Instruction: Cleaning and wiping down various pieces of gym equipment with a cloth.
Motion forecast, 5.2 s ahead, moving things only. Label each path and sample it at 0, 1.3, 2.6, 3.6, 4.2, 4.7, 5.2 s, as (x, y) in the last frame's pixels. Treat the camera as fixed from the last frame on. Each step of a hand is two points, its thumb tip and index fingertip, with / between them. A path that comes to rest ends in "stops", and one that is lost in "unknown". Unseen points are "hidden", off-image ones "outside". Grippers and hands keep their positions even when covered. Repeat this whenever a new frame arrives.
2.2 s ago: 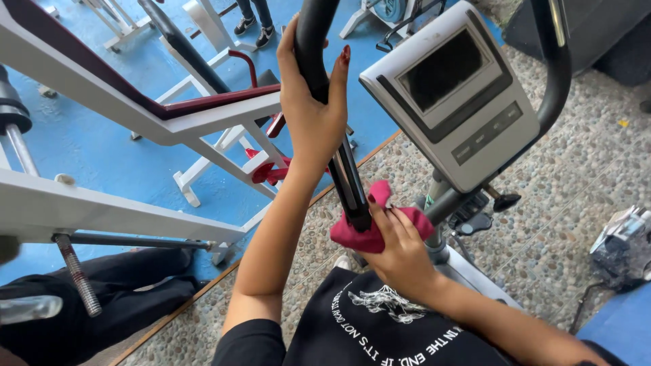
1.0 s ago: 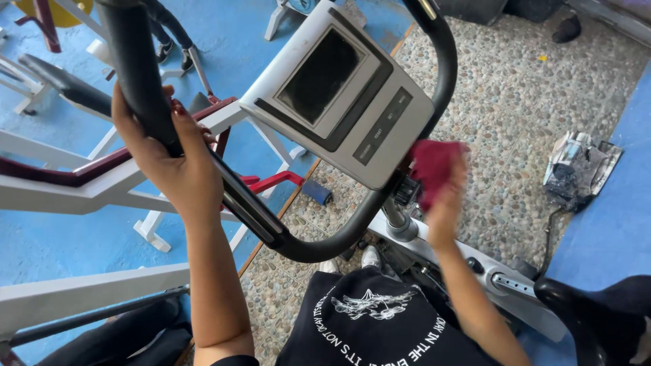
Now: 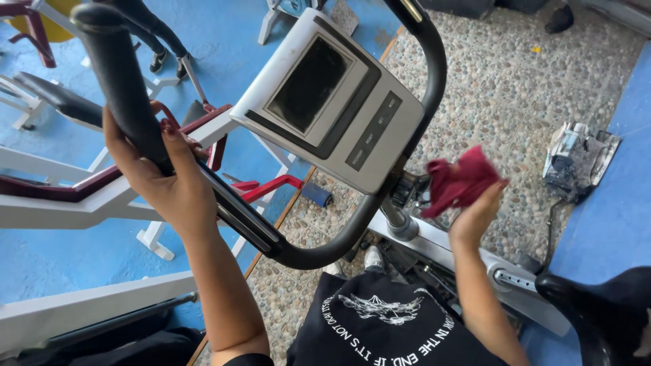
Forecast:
dark red cleaning cloth: (460, 181) (428, 83) (411, 27) (421, 23) outside outside (446, 98)
left hand: (167, 127)/(116, 106) (173, 118)/(125, 95) (156, 103)/(139, 110) (161, 117)/(144, 109) (158, 117)/(133, 95) (144, 122)/(127, 109) (145, 110)/(121, 92)
right hand: (494, 186)/(472, 170) (429, 81)/(457, 36) (412, 24)/outside (428, 2)/outside outside outside (464, 85)/(454, 94)

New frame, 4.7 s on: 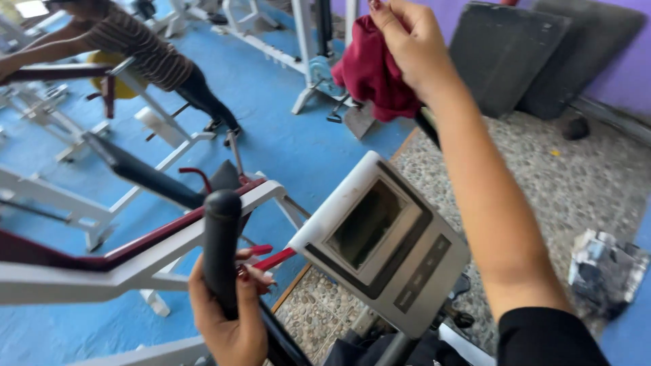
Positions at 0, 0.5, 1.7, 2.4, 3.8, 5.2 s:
dark red cleaning cloth: (374, 71) (478, 214) (429, 216) (390, 204) (451, 318) (407, 326)
left hand: (237, 271)/(220, 249) (243, 265)/(222, 241) (240, 299)/(222, 278) (244, 302)/(221, 280) (248, 285)/(220, 273) (252, 294)/(223, 273)
right hand: (372, 14)/(385, 43) (498, 208)/(486, 210) (386, 242)/(381, 205) (368, 226)/(354, 191) (448, 336)/(452, 316) (403, 338)/(406, 323)

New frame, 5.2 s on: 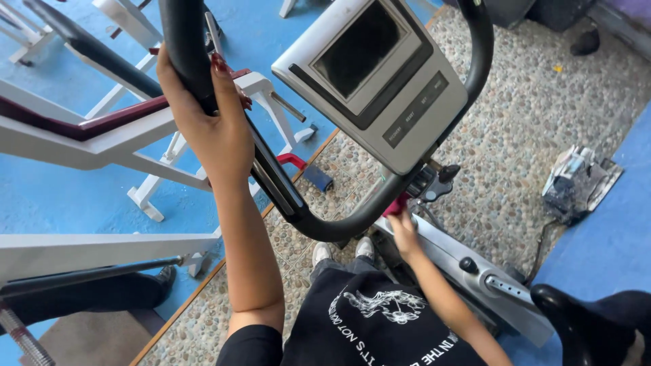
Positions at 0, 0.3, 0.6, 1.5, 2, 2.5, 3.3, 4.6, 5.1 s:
dark red cleaning cloth: (396, 205) (383, 186) (383, 187) (398, 217) (398, 247) (415, 236) (440, 262) (388, 184) (360, 192)
left hand: (214, 67)/(180, 41) (206, 71)/(176, 46) (204, 73)/(179, 50) (211, 70)/(198, 64) (212, 65)/(195, 57) (213, 78)/(155, 53) (465, 282)/(460, 245) (384, 185)/(375, 171) (372, 200)/(370, 192)
right hand: (390, 215)/(396, 204) (385, 208)/(394, 197) (399, 200)/(405, 191) (401, 227)/(400, 217) (413, 254)/(405, 244) (433, 237)/(431, 229) (456, 276)/(441, 262) (645, 300)/(638, 284) (646, 296)/(637, 282)

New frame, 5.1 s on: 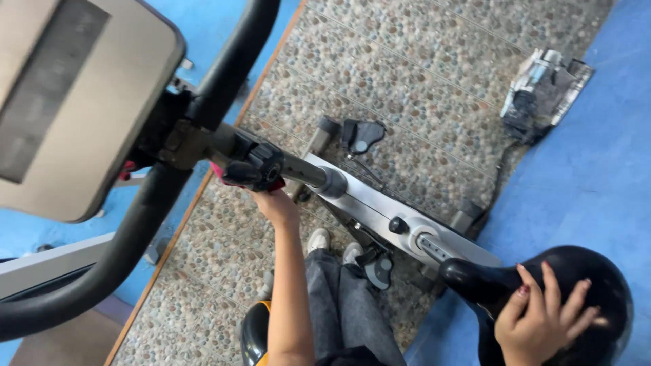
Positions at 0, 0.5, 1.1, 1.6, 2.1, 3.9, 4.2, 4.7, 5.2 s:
dark red cleaning cloth: (247, 180) (307, 194) (332, 172) (379, 210) (378, 212) outside hidden outside outside
left hand: (259, 188)/(265, 175) (309, 193)/(314, 190) (325, 194)/(328, 176) (393, 234)/(395, 215) (386, 250)/(394, 228) outside outside outside outside
right hand: (524, 288)/(522, 268) (530, 291)/(525, 272) (525, 298)/(521, 279) (521, 297)/(516, 278) (515, 297)/(512, 275) outside unknown

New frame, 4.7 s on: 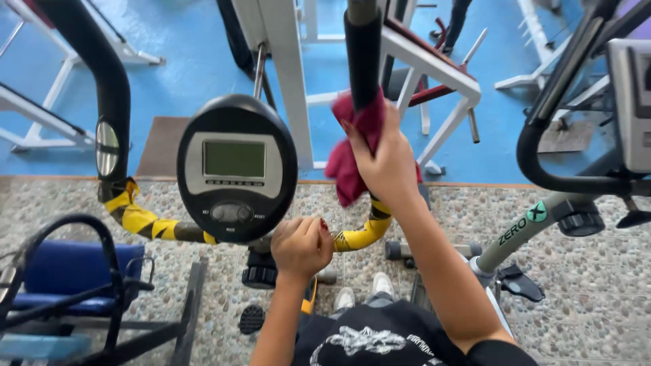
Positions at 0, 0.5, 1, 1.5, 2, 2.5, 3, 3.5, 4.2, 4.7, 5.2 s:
dark red cleaning cloth: (356, 144) (365, 191) (370, 232) (371, 170) (357, 259) (351, 273) (331, 322) (326, 274) (263, 297) (228, 149) (227, 195)
left hand: (323, 228)/(315, 245) (319, 231)/(314, 243) (343, 247)/(323, 241) (342, 246)/(328, 242) (336, 242)/(324, 227) (355, 310)/(325, 295) (306, 313)/(310, 280) (340, 258)/(322, 256) (222, 361)/(232, 304) (296, 127)/(252, 79) (291, 193)/(248, 161)
right hand: (343, 132)/(371, 100) (355, 172)/(378, 150) (376, 222)/(383, 202) (371, 149)/(384, 125) (361, 269)/(355, 258) (389, 245)/(356, 241) (391, 295)/(369, 293) (500, 176)/(456, 157) (379, 130)/(426, 74) (378, 133)/(414, 81) (377, 152)/(401, 105)

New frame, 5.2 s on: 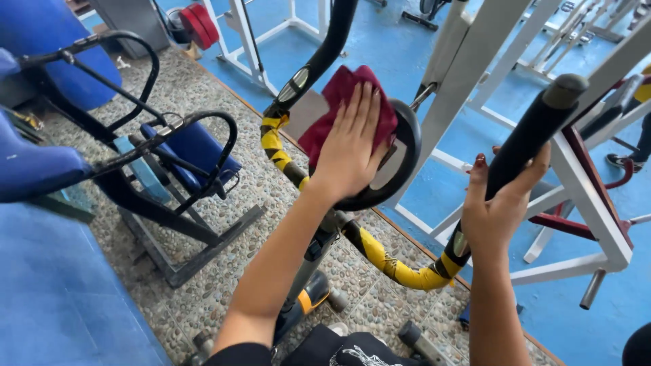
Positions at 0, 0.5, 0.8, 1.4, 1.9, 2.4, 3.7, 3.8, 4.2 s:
dark red cleaning cloth: (346, 114) (346, 129) (342, 143) (350, 94) (384, 136) (341, 58) (343, 107) (331, 121) (309, 176)
left hand: (390, 147)/(378, 100) (396, 144)/(369, 108) (384, 169)/(366, 130) (416, 116)/(381, 73) (442, 180)/(426, 151) (370, 58)/(361, 8) (367, 112)/(357, 74) (360, 104)/(349, 73) (335, 207)/(315, 170)
right hand: (485, 162)/(540, 139) (481, 127)/(526, 94) (463, 129)/(506, 101) (511, 105)/(569, 76) (509, 110)/(535, 91) (505, 104)/(531, 87) (501, 146)/(525, 129) (484, 151)/(517, 131) (472, 149)/(514, 125)

